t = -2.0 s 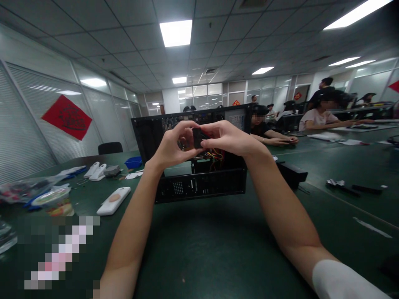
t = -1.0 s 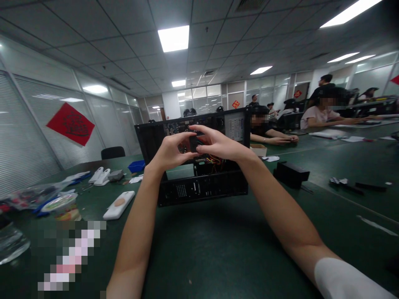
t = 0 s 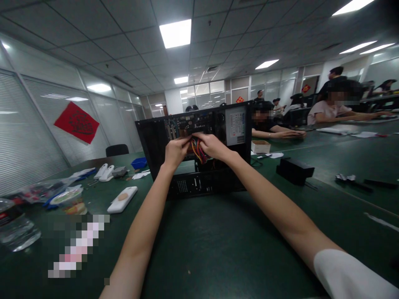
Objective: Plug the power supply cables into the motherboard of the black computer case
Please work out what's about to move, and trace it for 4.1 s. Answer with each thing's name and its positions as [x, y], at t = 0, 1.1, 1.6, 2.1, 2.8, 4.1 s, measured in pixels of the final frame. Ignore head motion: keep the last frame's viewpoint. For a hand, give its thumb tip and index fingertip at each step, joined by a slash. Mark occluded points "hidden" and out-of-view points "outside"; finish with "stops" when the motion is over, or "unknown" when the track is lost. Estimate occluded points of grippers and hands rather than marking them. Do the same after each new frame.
power connector with multicolored cables: [196, 145] [203, 161] stops
left hand: [189, 143]/[193, 137] [197, 158]/[198, 159] stops
right hand: [200, 143]/[191, 136] [208, 159]/[209, 158] [207, 159]/[208, 159] [204, 156]/[203, 156] [204, 157]/[202, 156] [210, 156]/[209, 157]

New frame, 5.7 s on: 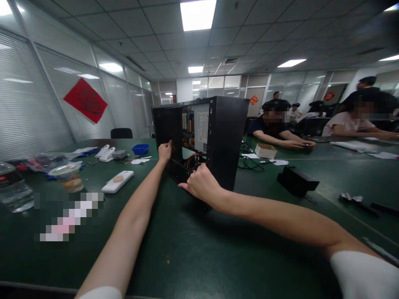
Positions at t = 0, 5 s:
black computer case: [198, 153] [182, 150]
left hand: [171, 141]/[174, 151] [172, 153]/[170, 153]
right hand: [181, 188]/[197, 184] [160, 182]/[160, 176]

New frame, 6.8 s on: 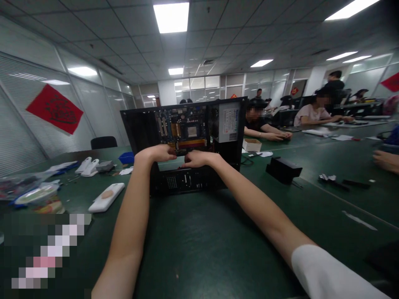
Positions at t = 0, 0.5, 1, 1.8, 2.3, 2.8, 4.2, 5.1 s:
power connector with multicolored cables: [183, 154] [181, 154] [193, 146] [193, 139] [190, 139] stops
left hand: [174, 158]/[175, 157] [181, 165]/[183, 148] [193, 154]/[194, 141] [196, 151]/[195, 129] [194, 148]/[193, 127] [196, 149]/[194, 129] [193, 142]/[188, 148] [189, 143]/[186, 145]
right hand: [182, 167]/[186, 165] [181, 151]/[180, 150] [193, 143]/[193, 147] [190, 137]/[190, 142] [187, 141]/[187, 143] [189, 141]/[192, 145] [188, 141]/[182, 133] [190, 144]/[186, 144]

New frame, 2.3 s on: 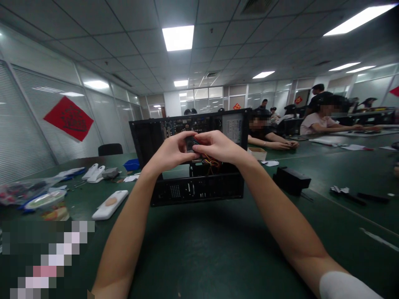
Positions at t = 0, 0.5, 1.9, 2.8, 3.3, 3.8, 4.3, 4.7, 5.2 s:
left hand: [199, 155]/[198, 135] [201, 156]/[199, 137] [198, 150]/[193, 156] [195, 150]/[191, 152] [196, 156]/[195, 139] [196, 157]/[192, 145] [197, 155]/[197, 140] [195, 151]/[197, 137] [192, 143]/[195, 138]
right hand: [192, 148]/[192, 151] [194, 148]/[197, 152] [194, 149]/[187, 141] [195, 152]/[192, 151] [198, 154]/[192, 151] [198, 157]/[192, 155] [199, 153]/[188, 131] [197, 149]/[187, 129] [200, 139]/[190, 133]

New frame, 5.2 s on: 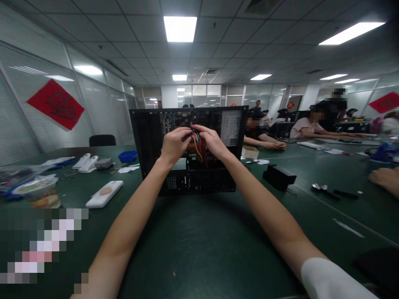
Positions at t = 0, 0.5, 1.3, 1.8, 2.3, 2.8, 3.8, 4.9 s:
power connector with multicolored cables: [197, 141] [194, 154] [193, 158] [193, 158] [192, 158] [192, 159] [194, 158] [194, 157]
left hand: [191, 137]/[193, 133] [190, 151]/[195, 150] [189, 157]/[192, 158] stops
right hand: [199, 134]/[189, 127] [196, 149]/[195, 148] [200, 158]/[200, 158] [199, 159]/[200, 158] [195, 156]/[194, 155] [196, 157]/[196, 154] [200, 156]/[200, 158] [200, 155]/[199, 155]

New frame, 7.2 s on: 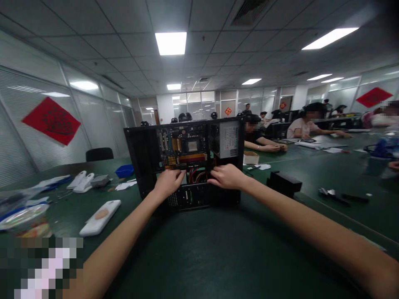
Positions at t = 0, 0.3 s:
right hand: [208, 179]/[214, 177] [219, 182]/[221, 181]

